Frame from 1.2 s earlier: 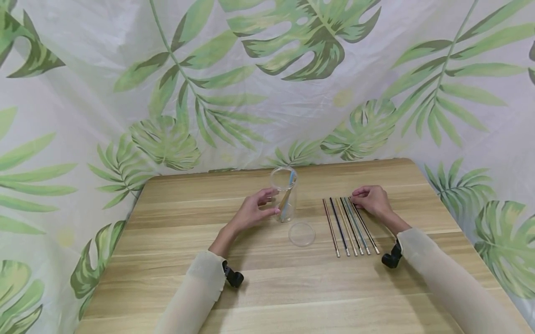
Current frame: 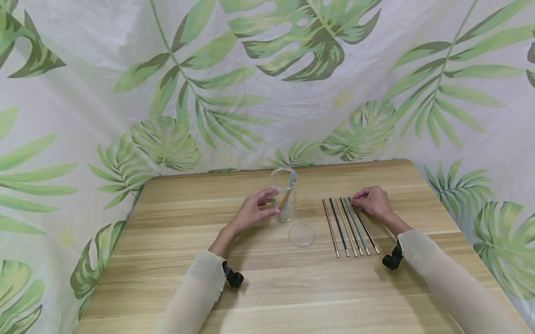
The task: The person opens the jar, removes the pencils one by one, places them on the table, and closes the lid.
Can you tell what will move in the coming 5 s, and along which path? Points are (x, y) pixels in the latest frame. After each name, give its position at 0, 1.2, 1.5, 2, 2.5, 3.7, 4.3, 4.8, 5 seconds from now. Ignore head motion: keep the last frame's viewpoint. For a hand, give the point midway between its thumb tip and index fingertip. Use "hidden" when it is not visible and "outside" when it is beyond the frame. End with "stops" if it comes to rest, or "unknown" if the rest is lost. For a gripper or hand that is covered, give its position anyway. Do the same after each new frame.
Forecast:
dark pencil with silver end: (365, 225) (369, 241) stops
light blue pencil: (289, 189) (289, 189) (289, 189) (289, 189) (289, 189) (284, 191) (279, 191) (287, 191) (288, 191)
right hand: (342, 200) (329, 183) (317, 180) (300, 173) (286, 172) (274, 176) (267, 175) (270, 172) (274, 174)

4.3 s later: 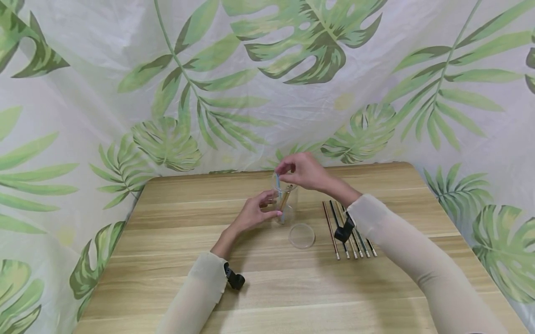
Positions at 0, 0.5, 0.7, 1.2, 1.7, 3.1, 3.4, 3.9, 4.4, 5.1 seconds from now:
tan-gold pencil: (286, 199) (286, 199) (286, 199) (285, 201) (285, 193) (276, 190) (276, 190) (276, 191) (276, 187) (285, 176)
light blue pencil: (279, 193) (287, 193) (288, 194) (287, 193) stops
right hand: (268, 177) (271, 174) (275, 175) (280, 178) (281, 175) (265, 172) (265, 173) (265, 175) (267, 168) (278, 149)

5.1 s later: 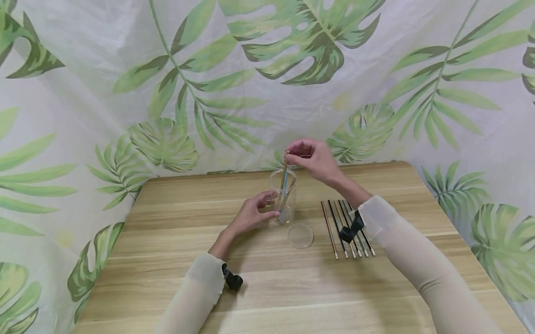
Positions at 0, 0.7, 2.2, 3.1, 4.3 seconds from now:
tan-gold pencil: (283, 184) (291, 163) (340, 162) (366, 202) (369, 225)
right hand: (276, 156) (290, 132) (335, 132) (346, 170) (346, 197)

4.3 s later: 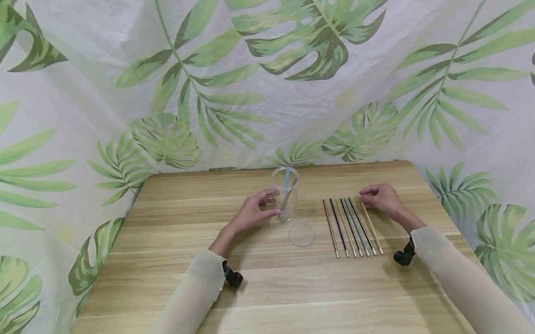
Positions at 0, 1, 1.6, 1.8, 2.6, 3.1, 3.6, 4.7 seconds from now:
right hand: (348, 196) (345, 199) (345, 200) (345, 200) (346, 200) (345, 186) (324, 175) (284, 168)

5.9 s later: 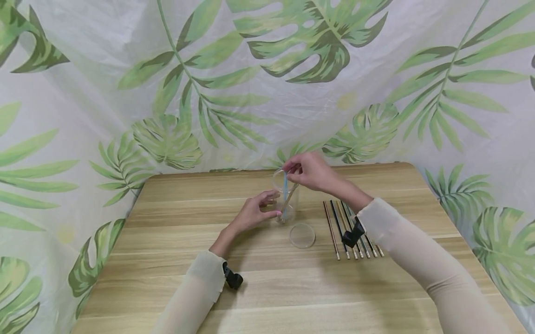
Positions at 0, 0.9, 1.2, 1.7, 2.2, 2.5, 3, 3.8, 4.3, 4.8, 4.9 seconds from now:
light blue pencil: (285, 194) (279, 196) (279, 195) (279, 195) (279, 195) (281, 192) (282, 188) (289, 176) (299, 156) (324, 150) (330, 153)
right hand: (275, 175) (268, 177) (268, 179) (267, 180) (266, 180) (269, 176) (274, 163) (285, 150) (301, 132) (325, 123) (329, 124)

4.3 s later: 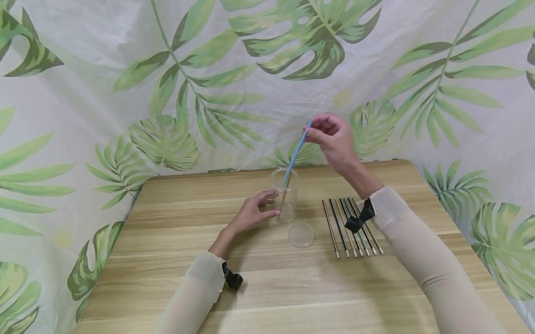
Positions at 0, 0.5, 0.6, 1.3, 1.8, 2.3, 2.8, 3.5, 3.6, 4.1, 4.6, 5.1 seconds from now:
light blue pencil: (297, 154) (320, 146) (326, 149) (355, 175) (371, 196) (377, 216) (376, 221) stops
right hand: (298, 129) (321, 120) (325, 121) (339, 146) (350, 168) (355, 188) (354, 194) (352, 198) (351, 198) (351, 199) (351, 200) (351, 195)

